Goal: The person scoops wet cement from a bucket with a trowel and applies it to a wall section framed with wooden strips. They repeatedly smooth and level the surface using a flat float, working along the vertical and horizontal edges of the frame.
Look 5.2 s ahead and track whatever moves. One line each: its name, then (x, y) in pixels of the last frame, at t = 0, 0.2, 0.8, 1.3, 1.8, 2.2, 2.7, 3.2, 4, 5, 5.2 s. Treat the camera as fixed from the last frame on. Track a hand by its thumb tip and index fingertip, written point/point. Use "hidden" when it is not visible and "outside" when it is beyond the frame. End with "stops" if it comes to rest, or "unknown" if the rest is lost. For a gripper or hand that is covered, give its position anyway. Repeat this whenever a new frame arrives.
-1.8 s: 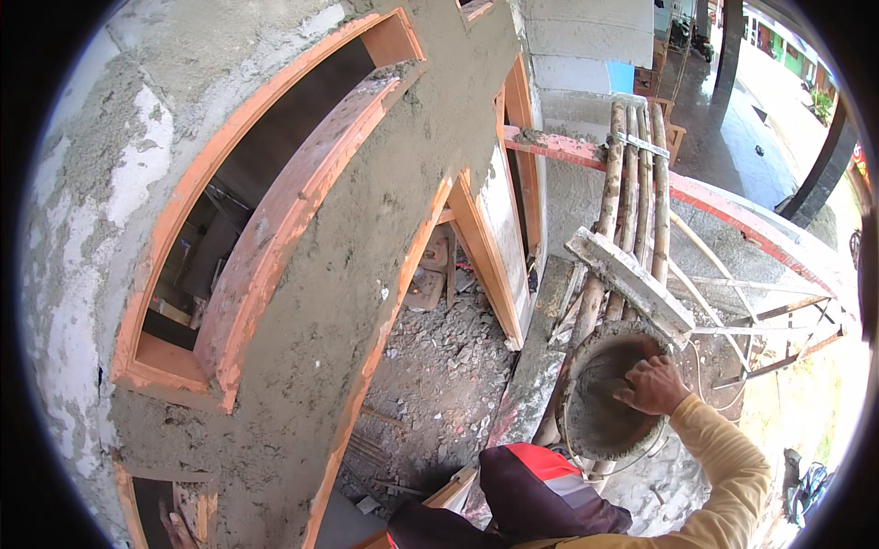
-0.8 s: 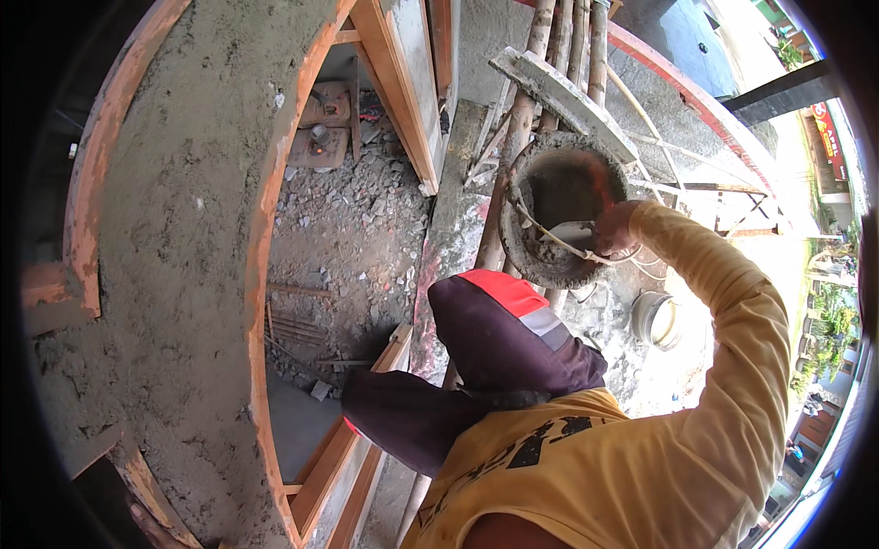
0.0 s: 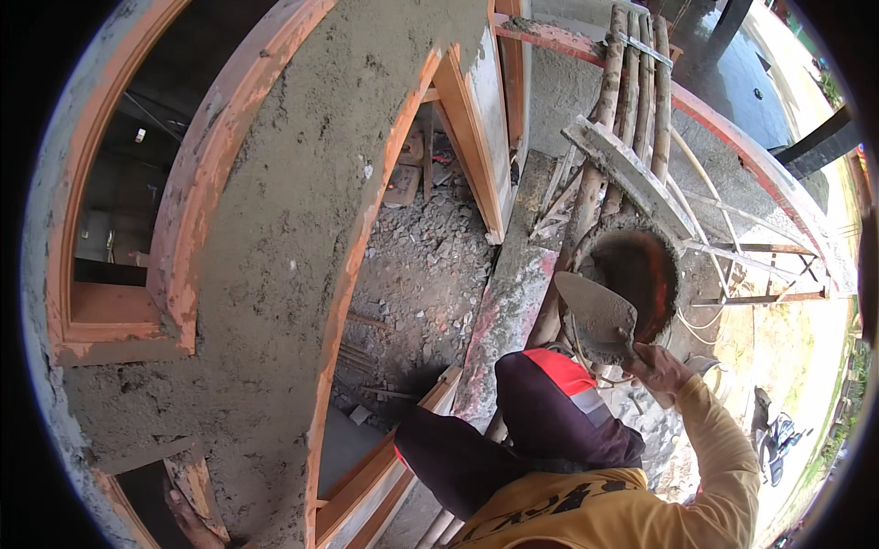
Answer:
cement bucket with pale wire handle: (625, 285) (631, 283) (643, 277) (620, 307) (576, 271) (565, 436) (511, 459) (525, 427) (443, 425) (487, 315) (519, 249)
steel trowel with wooden handle: (604, 321) (609, 298) (667, 217) (796, 146) hidden (686, 362) (589, 350) (570, 513) (500, 404) outside outside
right hand: (631, 362)/(638, 359) (630, 354)/(631, 355) (665, 286)/(664, 305) (838, 329)/(783, 392) unknown

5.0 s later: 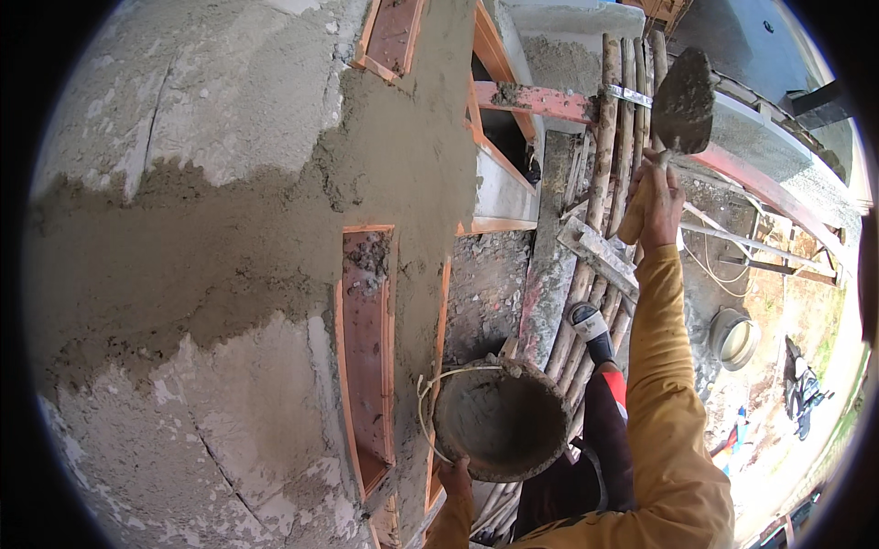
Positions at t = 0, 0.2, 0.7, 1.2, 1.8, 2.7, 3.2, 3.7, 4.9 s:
cement bucket with pale wire handle: (500, 420) (510, 405) (524, 361) (536, 337) (523, 365) (535, 369) (537, 330) (511, 368) (529, 325)
steel trowel with wooden handle: (680, 117) (652, 93) (547, 313) (563, 339) (622, 215) (570, 333) (573, 311) (527, 350) outside
left hand: (465, 457)/(457, 446) (472, 442)/(461, 431) (490, 396)/(484, 398) (495, 368)/(487, 375) (484, 398)/(480, 400) (502, 398)/(492, 401) (492, 369)/(487, 373) (473, 401)/(467, 396) (488, 368)/(476, 359)
right hand: (648, 166)/(641, 157) (587, 127)/(599, 122) (583, 348)/(592, 341) (600, 371)/(609, 367) (625, 280)/(613, 279) (603, 368)/(610, 361) (618, 354)/(630, 343) (573, 396)/(583, 382) (648, 27)/(644, 29)

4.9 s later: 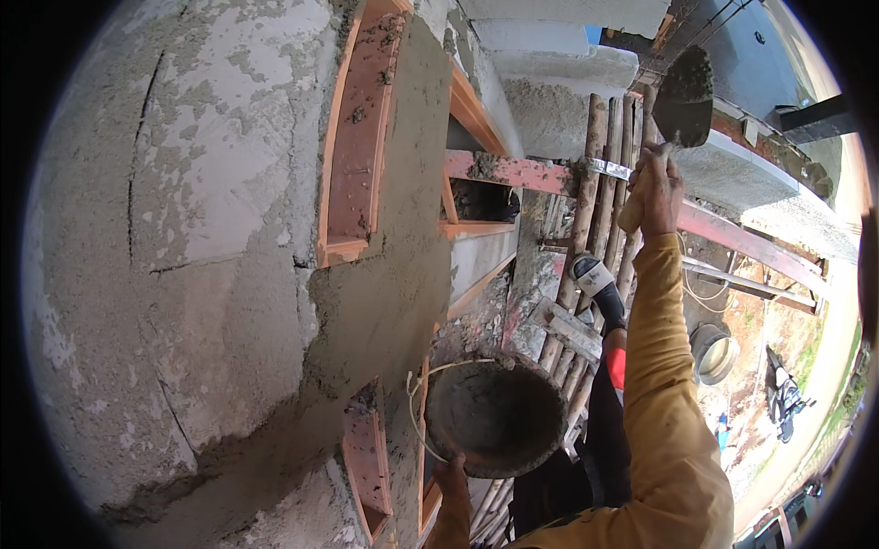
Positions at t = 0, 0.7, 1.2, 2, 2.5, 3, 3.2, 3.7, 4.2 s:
cement bucket with pale wire handle: (494, 417) (520, 369) (530, 331) (511, 396) (526, 398) (525, 387) (513, 397) (502, 432) (497, 451)
steel trowel with wooden handle: (681, 110) (546, 310) (559, 331) (665, 135) (553, 368) (536, 382) (544, 352) (603, 273) (469, 385)
left hand: (460, 454)/(451, 444) (488, 404)/(481, 402) (487, 372)/(480, 381) (478, 430)/(471, 426) (490, 434)/(484, 435) (482, 427)/(475, 428) (478, 434)/(474, 432) (476, 466)/(469, 461) (481, 468)/(472, 464)
right hand: (645, 155)/(639, 149) (590, 346)/(595, 338) (603, 363)/(611, 360) (599, 173)/(608, 168) (592, 399)/(599, 391) (578, 418)/(586, 414) (578, 405)/(582, 402) (553, 336)/(560, 333) (482, 446)/(475, 426)

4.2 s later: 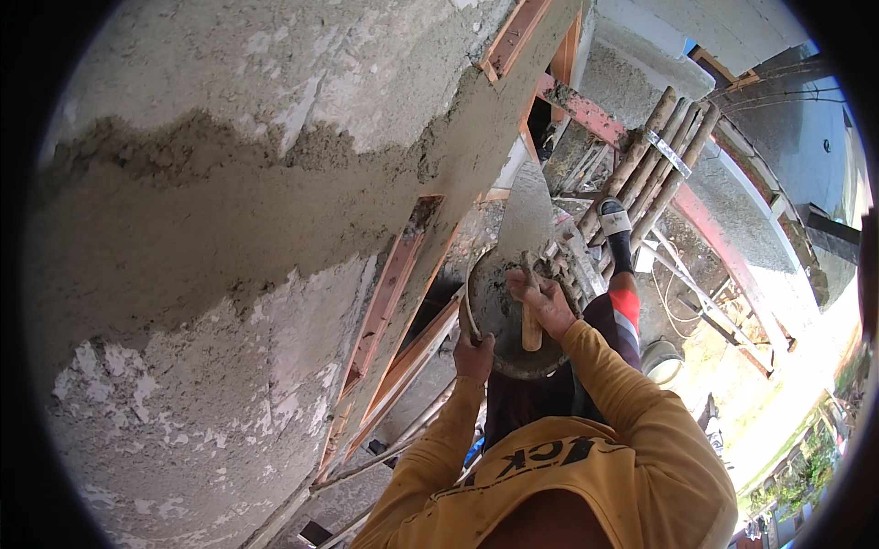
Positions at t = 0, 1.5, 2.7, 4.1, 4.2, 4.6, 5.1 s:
cement bucket with pale wire handle: (519, 313) (482, 320) (497, 411) (460, 419) (454, 425) (462, 405) (441, 420)
steel trowel with wooden handle: (526, 231) (585, 285) (564, 433) (481, 438) (474, 426) (485, 410) (465, 402)
left hand: (490, 335)/(479, 331) (387, 322)/(375, 308) (384, 313)/(367, 295) (460, 420)/(447, 394) (453, 422)/(441, 402) (435, 411)/(430, 403) (415, 419)/(412, 415)
right hand: (523, 291)/(513, 277) (544, 339)/(549, 338) (533, 430)/(529, 428) (445, 454)/(447, 444) (442, 447)/(443, 436) (494, 442)/(507, 440) (471, 432)/(481, 426)

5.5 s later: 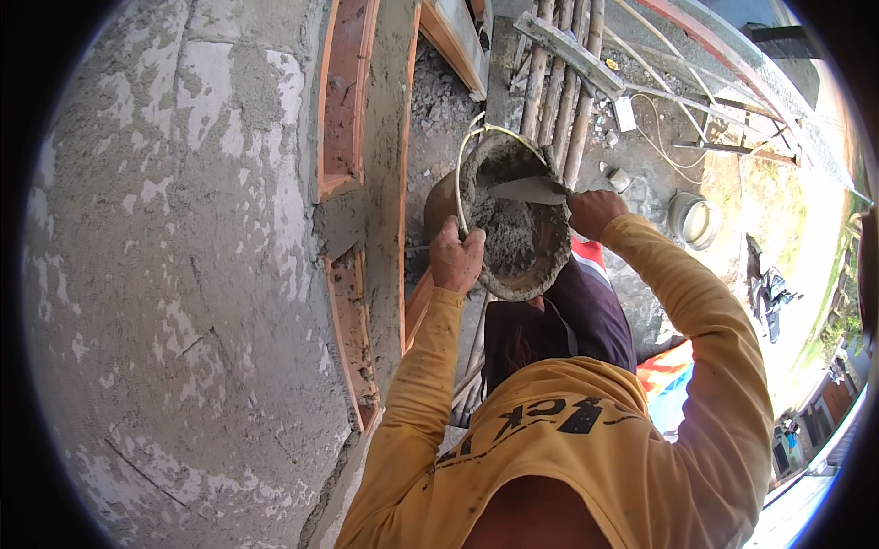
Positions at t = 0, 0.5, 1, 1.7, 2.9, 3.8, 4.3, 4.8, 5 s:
cement bucket with pale wire handle: (505, 217) (492, 235) (465, 226) (459, 236) (457, 236) (472, 222) (483, 198) (496, 205) (486, 201)
steel trowel with wooden handle: (530, 191) (511, 249) (508, 96) outside (435, 26) (365, 59) (506, 161) (511, 240) (511, 213)
left hand: (470, 230)/(456, 228) (443, 250)/(434, 253) (429, 262)/(424, 269) (441, 274)/(434, 269) (450, 269)/(443, 265) (452, 255)/(449, 254) (450, 229)/(445, 237) (451, 223)/(441, 232) (443, 221)/(435, 230)
right hand: (572, 222)/(581, 222) (557, 274)/(564, 264) (529, 159)/(516, 166) (421, 41)/(428, 47) (421, 73)/(424, 77) (393, 96)/(392, 101) (550, 180)/(553, 172) (554, 254)/(558, 250) (554, 236)/(564, 230)

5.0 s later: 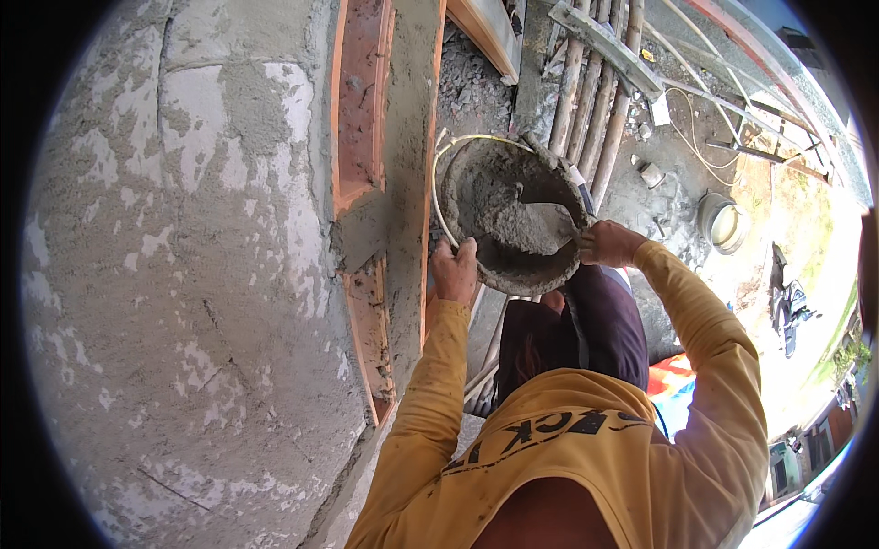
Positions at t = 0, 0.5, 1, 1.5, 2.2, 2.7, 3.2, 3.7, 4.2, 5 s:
cement bucket with pale wire handle: (514, 217) (484, 253) (488, 290) (498, 270) (494, 281) (509, 239) (510, 241) (496, 232) (495, 265) (520, 217)
steel trowel with wooden handle: (538, 228) (596, 61) (465, 125) (415, 56) (400, 154) (517, 195) (532, 260) (509, 215) (641, 78) (533, 235)
left hand: (467, 236)/(459, 243) (448, 289)/(446, 288) (462, 320)/(457, 315) (475, 312)/(470, 307) (468, 309)/(462, 303) (478, 260)/(466, 264) (467, 254)/(457, 263) (456, 254)/(454, 256) (465, 296)/(460, 292) (494, 240)/(481, 245)
right hand: (581, 257)/(593, 249) (548, 117)/(548, 113) (473, 174)/(480, 165) (430, 122)/(430, 123) (429, 202)/(430, 200) (558, 227)/(562, 217) (567, 280)/(577, 271) (551, 251)/(564, 245) (589, 101)/(599, 98) (558, 256)/(561, 258)

